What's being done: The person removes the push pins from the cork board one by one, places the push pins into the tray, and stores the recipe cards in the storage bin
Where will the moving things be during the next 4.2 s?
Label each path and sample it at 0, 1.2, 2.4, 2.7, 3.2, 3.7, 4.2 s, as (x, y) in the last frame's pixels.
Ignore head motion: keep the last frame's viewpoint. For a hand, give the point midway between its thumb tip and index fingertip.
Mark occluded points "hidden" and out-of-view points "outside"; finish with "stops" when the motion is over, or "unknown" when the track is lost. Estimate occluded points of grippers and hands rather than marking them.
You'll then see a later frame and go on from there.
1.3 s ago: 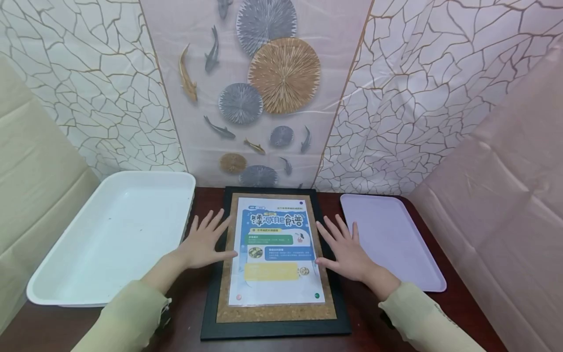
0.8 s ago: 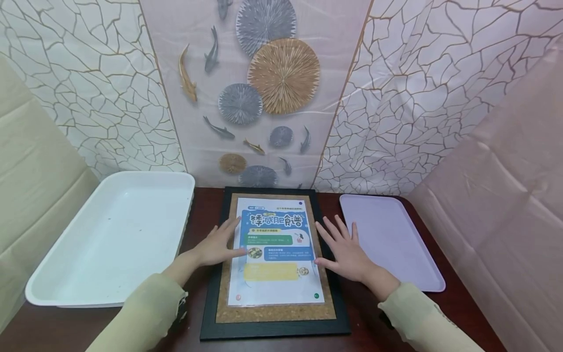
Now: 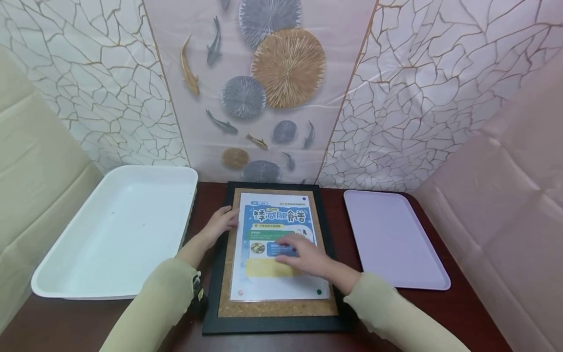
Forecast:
pink push pin: (240, 292) (240, 292) (241, 288) (241, 288) (244, 281) (300, 237) (364, 215)
right hand: (281, 249) (246, 291) (247, 289) (248, 289) (251, 285) (304, 238) (368, 216)

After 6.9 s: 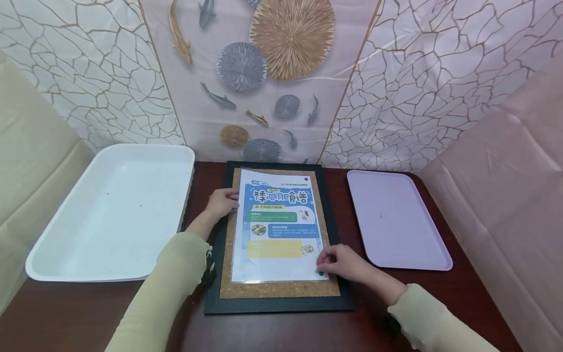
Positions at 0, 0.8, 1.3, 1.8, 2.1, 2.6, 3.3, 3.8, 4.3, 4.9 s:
green push pin: (321, 273) (321, 272) (320, 272) (321, 273) (322, 273) (364, 235) (388, 233) stops
right hand: (323, 264) (325, 272) (326, 272) (327, 274) (329, 275) (366, 236) (396, 233) (394, 234) (392, 213) (335, 180)

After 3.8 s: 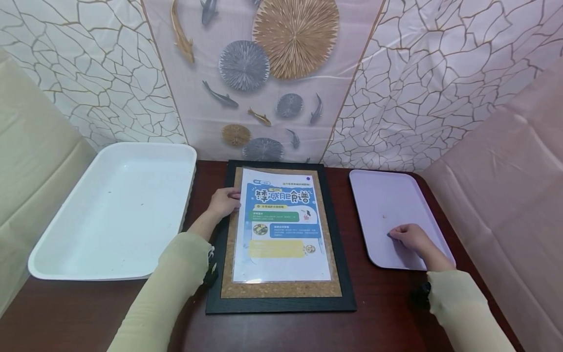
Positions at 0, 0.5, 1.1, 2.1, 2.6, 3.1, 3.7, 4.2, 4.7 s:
laminated recipe card: (281, 225) (281, 225) (281, 225) (281, 225) (281, 225) (281, 225) (281, 225) (278, 225) (274, 211)
purple push pin: (308, 178) (308, 178) (308, 178) (308, 179) (308, 179) (307, 180) (322, 180) (342, 189) (355, 197)
left hand: (247, 195) (247, 195) (247, 195) (246, 195) (246, 195) (246, 195) (246, 196) (248, 196) (246, 176)
right hand: (397, 234) (395, 214) (338, 180) (313, 180) (315, 180) (313, 183) (328, 180) (345, 189) (360, 196)

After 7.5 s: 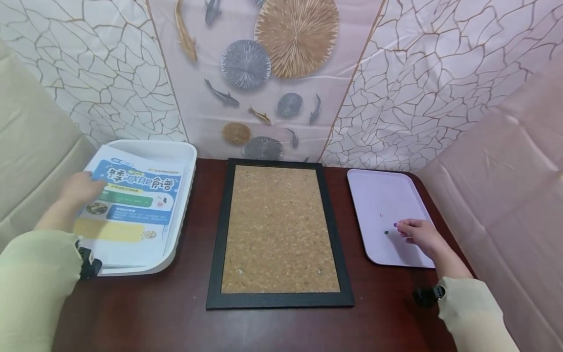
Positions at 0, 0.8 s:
laminated recipe card: (126, 205) (112, 203)
purple push pin: (396, 225) (391, 243)
left hand: (104, 175) (201, 168)
right hand: (398, 227) (398, 245)

